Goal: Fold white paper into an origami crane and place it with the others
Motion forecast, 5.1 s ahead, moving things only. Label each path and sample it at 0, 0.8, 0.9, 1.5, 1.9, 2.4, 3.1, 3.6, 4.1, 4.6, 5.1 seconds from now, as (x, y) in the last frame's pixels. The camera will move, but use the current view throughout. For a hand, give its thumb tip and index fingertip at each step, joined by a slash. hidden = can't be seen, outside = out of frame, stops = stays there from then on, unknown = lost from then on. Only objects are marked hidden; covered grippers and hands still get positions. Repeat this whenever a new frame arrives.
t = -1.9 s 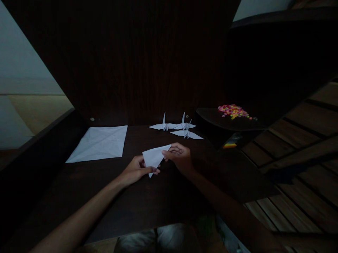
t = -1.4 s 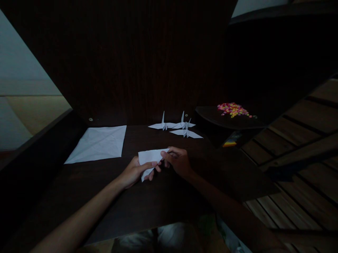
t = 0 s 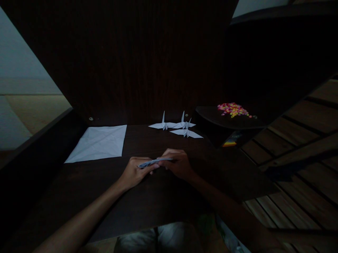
white origami paper sheet: (154, 162) (154, 158) (154, 157) (155, 164) (158, 168) (160, 169) (161, 172) (160, 167) (161, 173) (151, 157) (149, 161)
left hand: (158, 166)/(153, 174) (155, 163)/(153, 167) (152, 159)/(152, 162) (156, 161)/(153, 164) (158, 164)/(159, 169) (159, 167)/(159, 170) (160, 169)/(157, 174) (158, 165)/(158, 154) (162, 172)/(163, 173) (153, 157)/(152, 158) (152, 157)/(151, 162)
right hand: (159, 163)/(158, 163) (160, 160)/(164, 166) (161, 158)/(165, 165) (159, 157)/(161, 161) (163, 152)/(165, 164) (161, 155)/(163, 161) (164, 152)/(168, 165) (162, 150)/(161, 154) (159, 153)/(160, 158) (158, 156)/(158, 161) (156, 160)/(156, 163)

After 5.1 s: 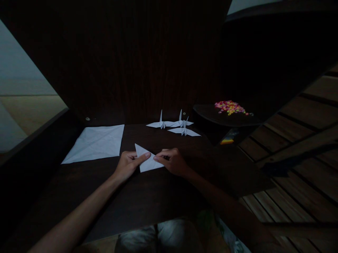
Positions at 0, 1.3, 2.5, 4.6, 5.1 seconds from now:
white origami paper sheet: (147, 160) (149, 151) (153, 157) (145, 151) (144, 151)
left hand: (150, 156)/(149, 161) (141, 155)/(145, 146) (151, 159)/(147, 163) (135, 147)/(139, 159) (145, 153)/(145, 160)
right hand: (154, 158)/(154, 162) (161, 150)/(159, 150) (157, 157)/(163, 163) (152, 161)/(153, 160) (152, 160)/(152, 156)

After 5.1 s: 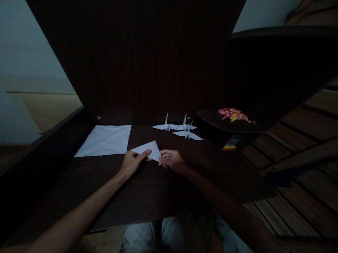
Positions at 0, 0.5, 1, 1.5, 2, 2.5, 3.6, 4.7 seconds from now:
white origami paper sheet: (149, 150) (148, 151) (147, 147) (147, 144) (152, 143) (152, 144) (153, 149) (156, 145)
left hand: (151, 151)/(150, 159) (154, 156)/(153, 159) (155, 152)/(153, 160) (155, 154)/(155, 156) (154, 153)/(153, 156) (153, 151)/(153, 158) (144, 147)/(143, 146) (149, 147)/(148, 142)
right hand: (158, 159)/(156, 156) (158, 156)/(158, 144) (154, 158)/(153, 144) (157, 157)/(153, 149) (159, 154)/(156, 152) (160, 152)/(160, 155) (165, 147)/(164, 156) (170, 142)/(168, 146)

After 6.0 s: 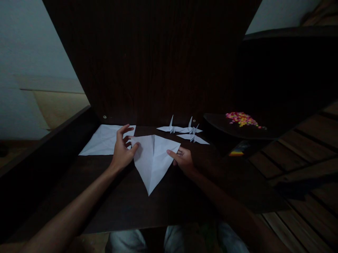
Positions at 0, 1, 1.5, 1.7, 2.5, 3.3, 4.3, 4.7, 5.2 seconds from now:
white origami paper sheet: (153, 158) (154, 159) (157, 156) (157, 156) (157, 154) (160, 151) (154, 156) (155, 159) (162, 153)
left hand: (139, 143)/(130, 126) (154, 170)/(160, 153) (151, 163)/(153, 148) (151, 163)/(153, 156) (151, 158)/(143, 139) (147, 148)/(136, 136) (147, 151)/(142, 137) (146, 153)/(143, 140) (142, 143)/(135, 135)
right hand: (167, 151)/(170, 154) (165, 160)/(166, 150) (167, 160)/(171, 145) (172, 152)/(177, 140) (170, 157)/(173, 145) (176, 149)/(178, 144) (173, 151)/(175, 149) (171, 154)/(172, 151) (177, 147)/(178, 145)

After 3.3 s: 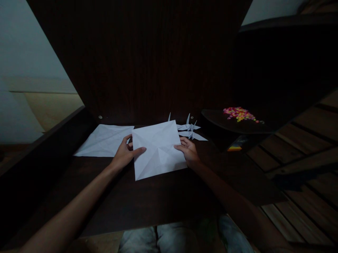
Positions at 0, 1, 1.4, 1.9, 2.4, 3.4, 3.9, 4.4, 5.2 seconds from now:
white origami paper sheet: (158, 149) (153, 154) (154, 158) (160, 152) (161, 148) (158, 154) (158, 157) stops
left hand: (145, 147)/(134, 135) (145, 150)/(139, 136) (144, 152)/(141, 139) (140, 142)/(132, 134) (152, 159)/(146, 141) (150, 165)/(154, 162) (152, 172)/(155, 164) (152, 172)/(154, 161) (153, 173)/(154, 160)
right hand: (175, 147)/(177, 142) (171, 149)/(174, 147) (169, 152)/(170, 149) (175, 145)/(176, 142) (175, 143)/(177, 140) (167, 159)/(167, 151) (167, 160)/(165, 149) (168, 161)/(161, 151) (169, 161)/(162, 148)

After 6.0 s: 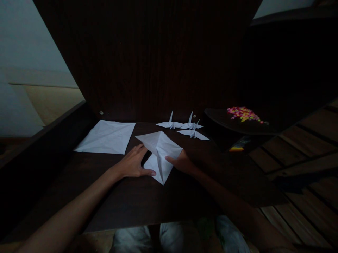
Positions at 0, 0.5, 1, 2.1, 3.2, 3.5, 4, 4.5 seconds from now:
white origami paper sheet: (160, 153) (159, 153) (158, 152) (155, 155) (156, 160) (156, 160) (153, 158) (154, 158)
left hand: (154, 174)/(154, 148) (154, 174)/(154, 150) (154, 169)/(153, 148) (142, 145)/(131, 125) (152, 163)/(160, 158) (153, 165)/(157, 163) (148, 159)/(147, 162) (150, 161)/(153, 162)
right hand: (166, 158)/(168, 150) (167, 160)/(166, 151) (168, 161)/(165, 152) (169, 161)/(160, 147) (169, 163)/(159, 147) (167, 166)/(157, 152) (160, 167)/(157, 160) (160, 170)/(158, 149)

